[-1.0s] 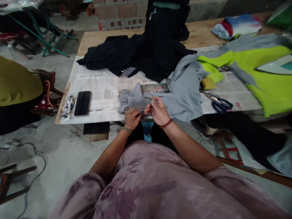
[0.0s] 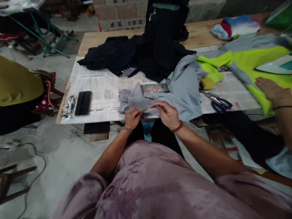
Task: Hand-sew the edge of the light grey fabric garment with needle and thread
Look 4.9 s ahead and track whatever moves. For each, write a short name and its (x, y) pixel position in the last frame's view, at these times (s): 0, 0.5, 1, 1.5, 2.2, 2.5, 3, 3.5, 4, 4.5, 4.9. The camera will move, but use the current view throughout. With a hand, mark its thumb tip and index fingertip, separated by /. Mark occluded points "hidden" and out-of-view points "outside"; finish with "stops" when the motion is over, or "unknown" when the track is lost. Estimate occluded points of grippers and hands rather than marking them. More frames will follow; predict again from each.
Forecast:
sewing needle with thread: (151, 107) (157, 149) (189, 155) (173, 135) (164, 122) (165, 112) (168, 113) (158, 131) (143, 117) (142, 116) (142, 115)
right hand: (159, 107)/(154, 105) (170, 155)/(161, 154) (210, 175)/(211, 176) unknown

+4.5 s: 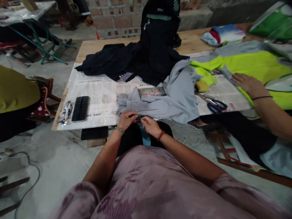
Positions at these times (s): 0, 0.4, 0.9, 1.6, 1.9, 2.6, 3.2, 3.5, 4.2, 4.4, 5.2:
light grey garment: (174, 102) (174, 102) (175, 101) (174, 102) (173, 103) (174, 101) (173, 101) (173, 101) (177, 88) (168, 106) (170, 104)
sewing needle with thread: (141, 119) (141, 119) (139, 118) (138, 117) (139, 117) (137, 112) (139, 105) (144, 95) (148, 83) (151, 77) (165, 62)
right hand: (142, 121)/(141, 123) (142, 120)/(140, 122) (140, 119)/(139, 120) (138, 118)/(137, 119) (141, 119)/(138, 119) (138, 113)/(136, 113) (139, 106)/(139, 107) (142, 97)/(144, 98) (150, 89)/(144, 89) (154, 81)/(149, 81) (167, 68)/(162, 67)

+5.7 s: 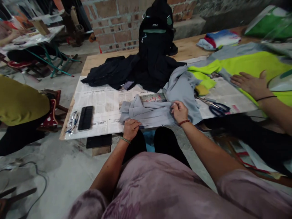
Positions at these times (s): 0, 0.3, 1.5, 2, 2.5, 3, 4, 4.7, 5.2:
light grey garment: (174, 99) (174, 99) (174, 99) (173, 100) (175, 108) stops
sewing needle with thread: (173, 103) (173, 103) (173, 104) (174, 103) (146, 122) (144, 123) (140, 122) (139, 117) (141, 123)
left hand: (138, 125)/(141, 125) (138, 126)/(139, 125) (139, 116)/(137, 119) (139, 124)/(140, 122) (140, 127)/(141, 126) (140, 127)/(141, 127) (138, 124)/(139, 124) (138, 123)/(139, 123) (139, 120)/(139, 120)
right hand: (173, 105)/(172, 103) (174, 104)/(172, 103) (173, 104)/(172, 104) (174, 103)/(173, 102) (149, 121)/(147, 122) (146, 124)/(144, 125) (142, 123)/(141, 125) (142, 118)/(136, 113) (143, 126)/(141, 124)

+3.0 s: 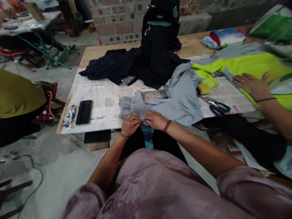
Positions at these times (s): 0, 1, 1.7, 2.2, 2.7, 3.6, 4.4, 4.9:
light grey garment: (176, 105) (176, 105) (176, 105) (176, 105) (177, 103) (176, 104) (166, 109) (177, 97)
sewing needle with thread: (144, 119) (140, 118) (139, 113) (141, 120) (138, 111) (139, 105) (151, 76) (151, 86)
left hand: (139, 123)/(141, 123) (137, 120)/(139, 120) (137, 120)/(139, 119) (138, 116)/(139, 116) (137, 114)/(138, 115) (138, 118)/(138, 119) stops
right hand: (146, 120)/(144, 121) (142, 119)/(141, 122) (142, 114)/(136, 109) (143, 123)/(141, 120) (139, 112)/(137, 114) (138, 106)/(138, 107) (154, 76)/(150, 76) (153, 85)/(151, 86)

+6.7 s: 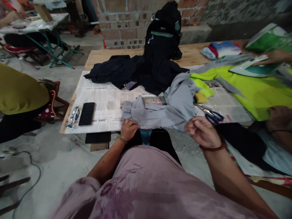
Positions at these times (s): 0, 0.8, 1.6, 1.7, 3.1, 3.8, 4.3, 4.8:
sewing needle with thread: (190, 122) (147, 133) (141, 126) (141, 126) (141, 126) (149, 116) (140, 121) (140, 118)
right hand: (194, 123)/(192, 121) (148, 136)/(145, 136) (142, 128)/(141, 130) (142, 128)/(141, 131) (141, 127)/(140, 130) (151, 119)/(149, 117) (140, 121)/(139, 122) (140, 120)/(140, 120)

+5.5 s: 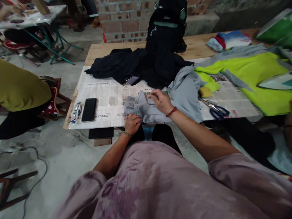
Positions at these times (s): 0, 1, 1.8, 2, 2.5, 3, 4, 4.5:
sewing needle with thread: (150, 94) (144, 114) (142, 115) (142, 115) (142, 115) (140, 116) (148, 113) (140, 116)
left hand: (140, 121)/(142, 121) (139, 122)/(140, 121) (139, 122)/(141, 121) (139, 122)/(140, 121) (139, 122)/(140, 121) (138, 120)/(141, 120) (139, 119)/(141, 118) (139, 115)/(140, 116)
right hand: (150, 96)/(150, 96) (147, 115)/(144, 114) (144, 118)/(143, 118) (145, 118)/(144, 119) (144, 118)/(144, 119) (142, 119)/(142, 120) (148, 116)/(146, 115) (141, 119)/(139, 117)

